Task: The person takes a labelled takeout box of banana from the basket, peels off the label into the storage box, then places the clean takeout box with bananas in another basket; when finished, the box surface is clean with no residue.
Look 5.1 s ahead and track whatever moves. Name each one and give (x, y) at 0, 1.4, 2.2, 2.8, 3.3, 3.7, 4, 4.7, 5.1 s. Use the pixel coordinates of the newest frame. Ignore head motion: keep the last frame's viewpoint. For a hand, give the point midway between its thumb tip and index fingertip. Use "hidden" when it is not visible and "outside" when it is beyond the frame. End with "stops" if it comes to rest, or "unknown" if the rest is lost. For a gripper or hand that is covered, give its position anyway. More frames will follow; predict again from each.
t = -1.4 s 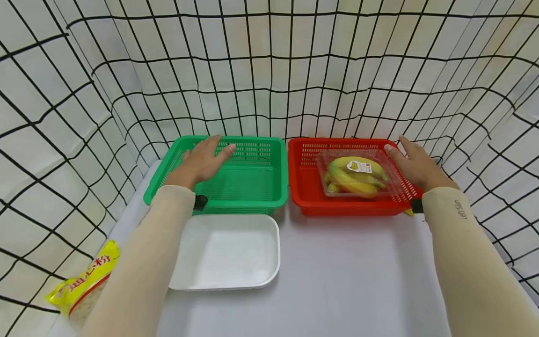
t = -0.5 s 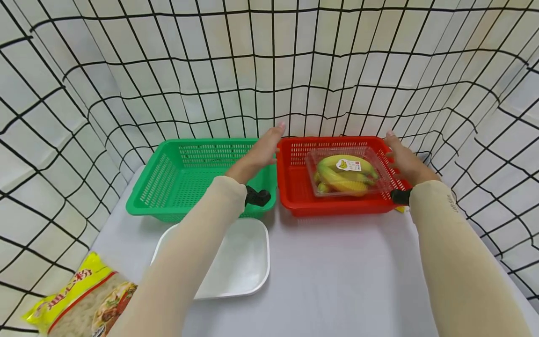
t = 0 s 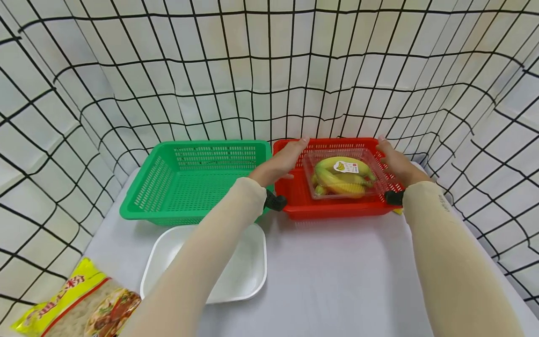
white banana label sticker: (346, 168) (340, 167) (341, 167) (341, 168) (342, 165) (341, 162) (343, 160) stops
left hand: (295, 141) (302, 165) (302, 170) (303, 170) (302, 166) (302, 164) (305, 164) (304, 158) (301, 156)
right hand: (366, 142) (353, 165) (357, 170) (357, 170) (356, 168) (357, 166) (358, 163) (362, 159) (363, 159)

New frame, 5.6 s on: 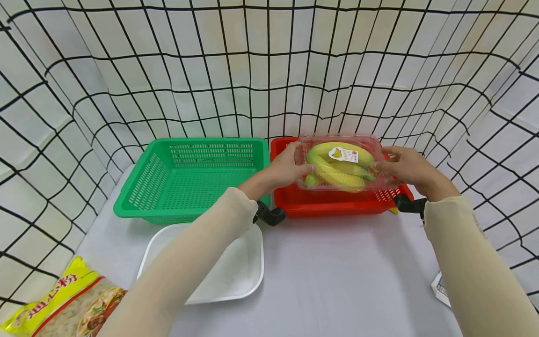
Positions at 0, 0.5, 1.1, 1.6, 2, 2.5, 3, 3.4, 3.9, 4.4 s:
clear plastic box of bananas: (341, 164) (343, 167) (346, 174) (347, 181) (350, 192) (355, 209) (358, 226) (359, 237) (355, 249) (353, 258)
white banana label sticker: (344, 154) (346, 157) (349, 164) (351, 172) (354, 184) (360, 200) (363, 217) (363, 227) (361, 241) (357, 250)
left hand: (298, 155) (298, 156) (300, 162) (298, 171) (299, 183) (302, 201) (305, 218) (303, 230) (303, 242) (301, 251)
right hand: (363, 157) (368, 160) (372, 168) (375, 176) (381, 188) (389, 204) (397, 221) (398, 230) (394, 243) (389, 253)

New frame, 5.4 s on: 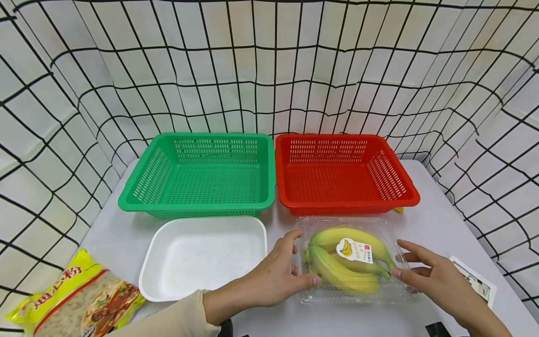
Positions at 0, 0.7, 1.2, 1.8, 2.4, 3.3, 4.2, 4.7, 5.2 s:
right hand: (382, 252) (378, 251) (376, 250) (375, 250) (374, 251) (375, 245) (356, 235) (351, 244) (350, 247)

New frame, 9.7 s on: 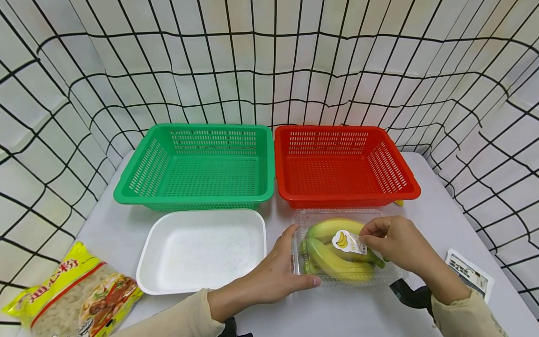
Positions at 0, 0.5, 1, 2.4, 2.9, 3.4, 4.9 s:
white banana label sticker: (349, 242) (349, 243) (349, 242) (348, 241) (348, 241) (348, 241) (335, 240)
left hand: (298, 246) (298, 247) (298, 246) (298, 246) (298, 247) (298, 247) (286, 250)
right hand: (350, 238) (348, 237) (347, 236) (346, 235) (345, 235) (343, 234) (335, 233)

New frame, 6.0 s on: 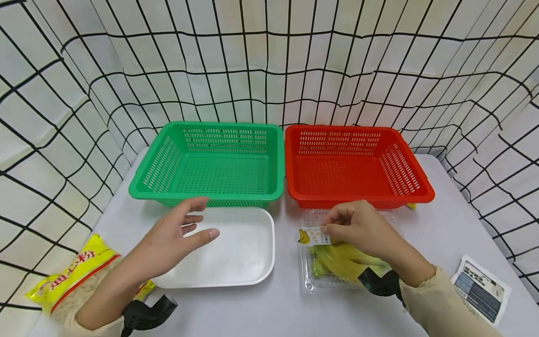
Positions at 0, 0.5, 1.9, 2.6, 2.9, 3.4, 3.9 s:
white banana label sticker: (314, 236) (303, 234) (267, 234) (249, 246) (246, 247) (249, 257) (248, 254)
left hand: (205, 211) (167, 206) (159, 224) stops
right hand: (312, 229) (301, 228) (266, 231) (251, 238) (248, 243) stops

